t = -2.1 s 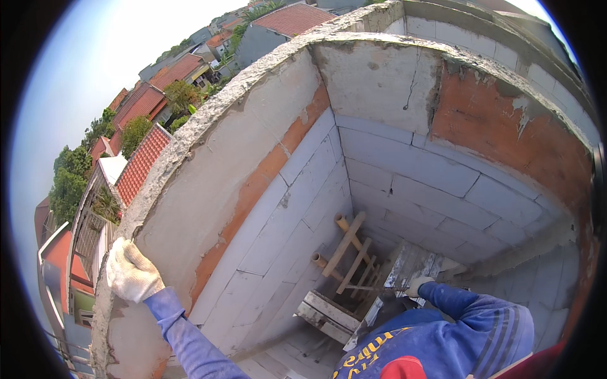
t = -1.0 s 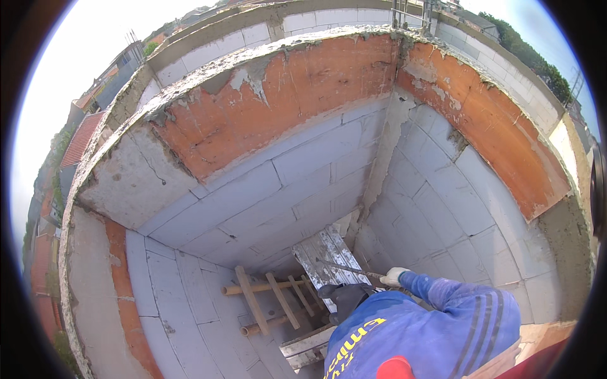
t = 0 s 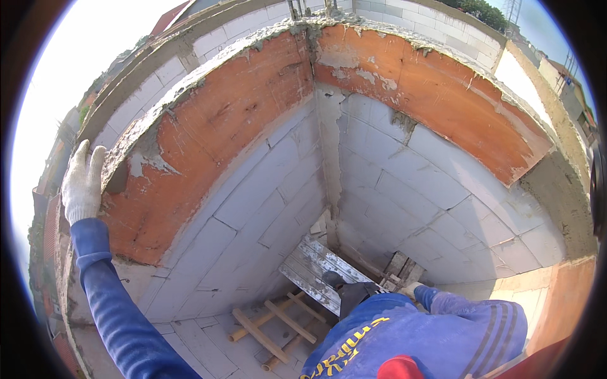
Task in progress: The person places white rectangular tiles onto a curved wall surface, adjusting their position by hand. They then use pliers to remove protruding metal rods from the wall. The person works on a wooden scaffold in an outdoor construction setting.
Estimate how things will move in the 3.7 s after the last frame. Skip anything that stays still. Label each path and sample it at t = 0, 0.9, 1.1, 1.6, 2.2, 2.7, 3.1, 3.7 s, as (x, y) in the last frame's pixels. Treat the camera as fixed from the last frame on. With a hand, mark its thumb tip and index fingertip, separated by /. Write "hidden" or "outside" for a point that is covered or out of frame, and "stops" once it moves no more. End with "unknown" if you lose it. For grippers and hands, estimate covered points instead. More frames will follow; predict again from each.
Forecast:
ribbed steel pry bar: (379, 276) (386, 273) (381, 270) (372, 261) (359, 264) (348, 267) (328, 273) (332, 288)
left hand: (97, 155)/(85, 146) (101, 158)/(103, 161) (102, 155)/(108, 159) (111, 146)/(111, 152) (192, 205)/(167, 195) (307, 337)/(303, 337) (291, 325)/(285, 325) (275, 316)/(254, 317)
right hand: (398, 291)/(404, 295) (396, 287)/(399, 289) (390, 279)/(399, 281) (389, 263)/(397, 263) (393, 266)/(399, 262) (382, 258)/(391, 250) (350, 261)/(355, 252) (345, 283)/(348, 276)

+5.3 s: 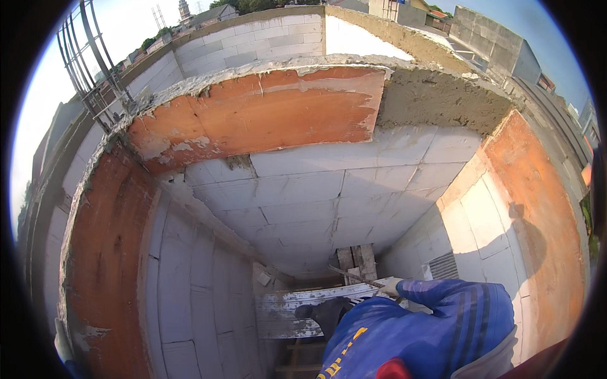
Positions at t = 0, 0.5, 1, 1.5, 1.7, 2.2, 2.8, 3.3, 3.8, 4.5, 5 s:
ribbed steel pry bar: (365, 280) (350, 288) (322, 280) (314, 257) (315, 246) (326, 226) (365, 203) (350, 187) (357, 202) (285, 187) (277, 196)
right hand: (378, 293)/(385, 292) (377, 300)/(389, 294) (370, 286)/(379, 284) (370, 277)/(378, 277) (379, 281)/(385, 282) (364, 274)/(366, 282) (390, 235)/(393, 235) (363, 207)/(370, 205) (381, 236)/(386, 242) (310, 205)/(320, 202) (319, 233)/(333, 236)

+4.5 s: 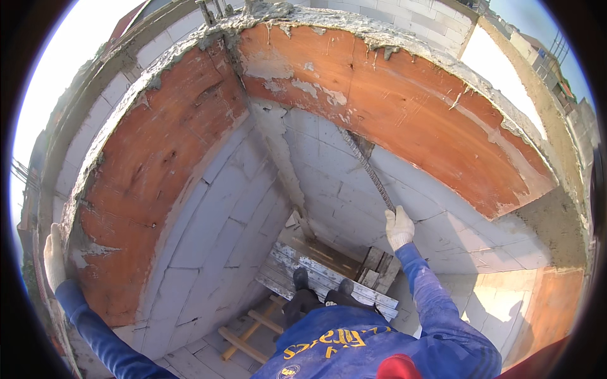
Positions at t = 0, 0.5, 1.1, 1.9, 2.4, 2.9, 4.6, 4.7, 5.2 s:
ribbed steel pry bar: (374, 177) (364, 185) (384, 174) (368, 221) (375, 172) (483, 263) hidden hidden hidden
orange plywood formwork board: (403, 106) (403, 106) (403, 106) (386, 107) (384, 111) (389, 109) (375, 118) (372, 117) (370, 119)
left hand: (55, 230)/(58, 230) (52, 231)/(59, 237) (55, 230)/(61, 239) (510, 174)/(520, 127) (528, 193)/(506, 154) (532, 198)/(508, 157) (521, 213)/(497, 171) (520, 213)/(496, 171) (515, 233)/(494, 187)
right hand: (388, 211)/(396, 212) (383, 249)/(391, 257) (396, 212)/(405, 209) (368, 241)/(376, 248) (411, 235)/(418, 237) (439, 219)/(446, 211) (410, 207)/(418, 203) (403, 207)/(411, 203) (391, 210)/(400, 204)

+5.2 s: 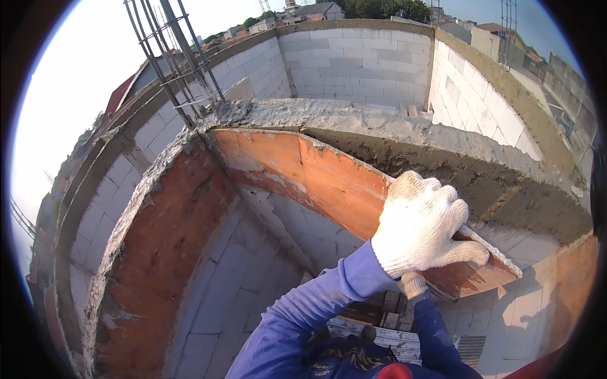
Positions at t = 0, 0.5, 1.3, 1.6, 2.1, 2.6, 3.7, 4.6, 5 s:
ribbed steel pry bar: hidden (386, 300) (417, 320) (418, 343) (420, 345) (415, 339) (408, 335) (432, 338) (432, 338)
orange plywood formwork board: (341, 188) (347, 174) (366, 181) (420, 199) stops
left hand: (482, 259)/(454, 223) (490, 196)/(465, 178) (466, 217)/(469, 190) (365, 275)/(361, 274) (320, 322)/(316, 320) (307, 346)/(302, 332) (307, 346)/(306, 329) (334, 318)/(331, 315) (289, 326)/(282, 326)
right hand: (384, 259)/(394, 251) (403, 325)/(409, 326) (407, 357)/(408, 364) (398, 364)/(398, 374) (382, 375)/outside (380, 362)/(378, 365) (383, 348)/(382, 352) (379, 372)/(378, 369) (386, 368)/(387, 361)

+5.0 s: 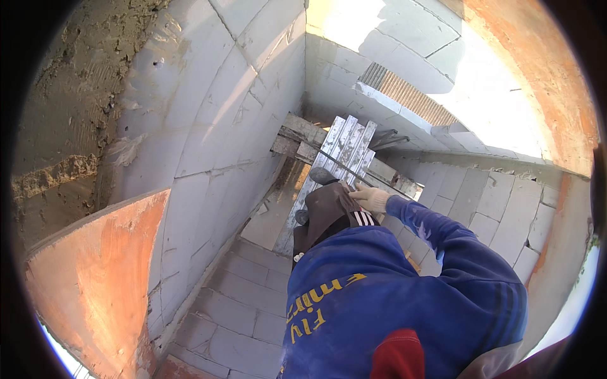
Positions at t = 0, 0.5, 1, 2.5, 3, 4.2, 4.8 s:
left hand: (292, 294)/(293, 296) (295, 290)/(296, 290) (293, 278)/(295, 278) (333, 176)/(329, 174) (328, 182)/(327, 180) (333, 189)/(327, 186) (330, 191)/(325, 188)
right hand: (359, 202)/(350, 195) (346, 187)/(347, 184) (354, 186)/(357, 187) (327, 170)/(326, 167) (348, 156)/(343, 152) (341, 178)/(334, 177) (340, 176)/(340, 175)

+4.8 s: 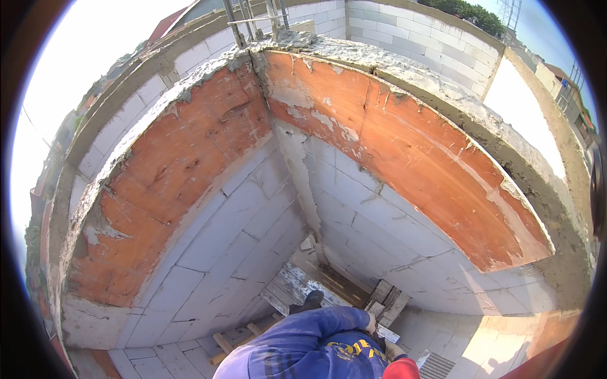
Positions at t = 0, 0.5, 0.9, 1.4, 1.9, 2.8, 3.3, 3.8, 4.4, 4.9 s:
dark metal pliers: hidden hidden hidden (386, 335) (392, 346) (378, 363) (371, 354) (384, 362) hidden hidden
left hand: (368, 336)/(367, 331) (367, 333)/(366, 329) (374, 335)/(373, 330) (372, 332)/(372, 329) (368, 328)/(364, 323) (373, 341)/(371, 342) (366, 334)/(363, 337) (372, 331)/(374, 330) (272, 356)/(269, 351) (294, 369)/(291, 371)
right hand: (379, 344)/(376, 344) (379, 341)/(377, 340) (385, 346)/(382, 343) (391, 335)/(389, 330) (399, 351)/(396, 344) (387, 374)/(382, 367) (370, 371)/(379, 356) (371, 372)/(376, 363) (378, 377)/(379, 374) (392, 372)/(392, 369)

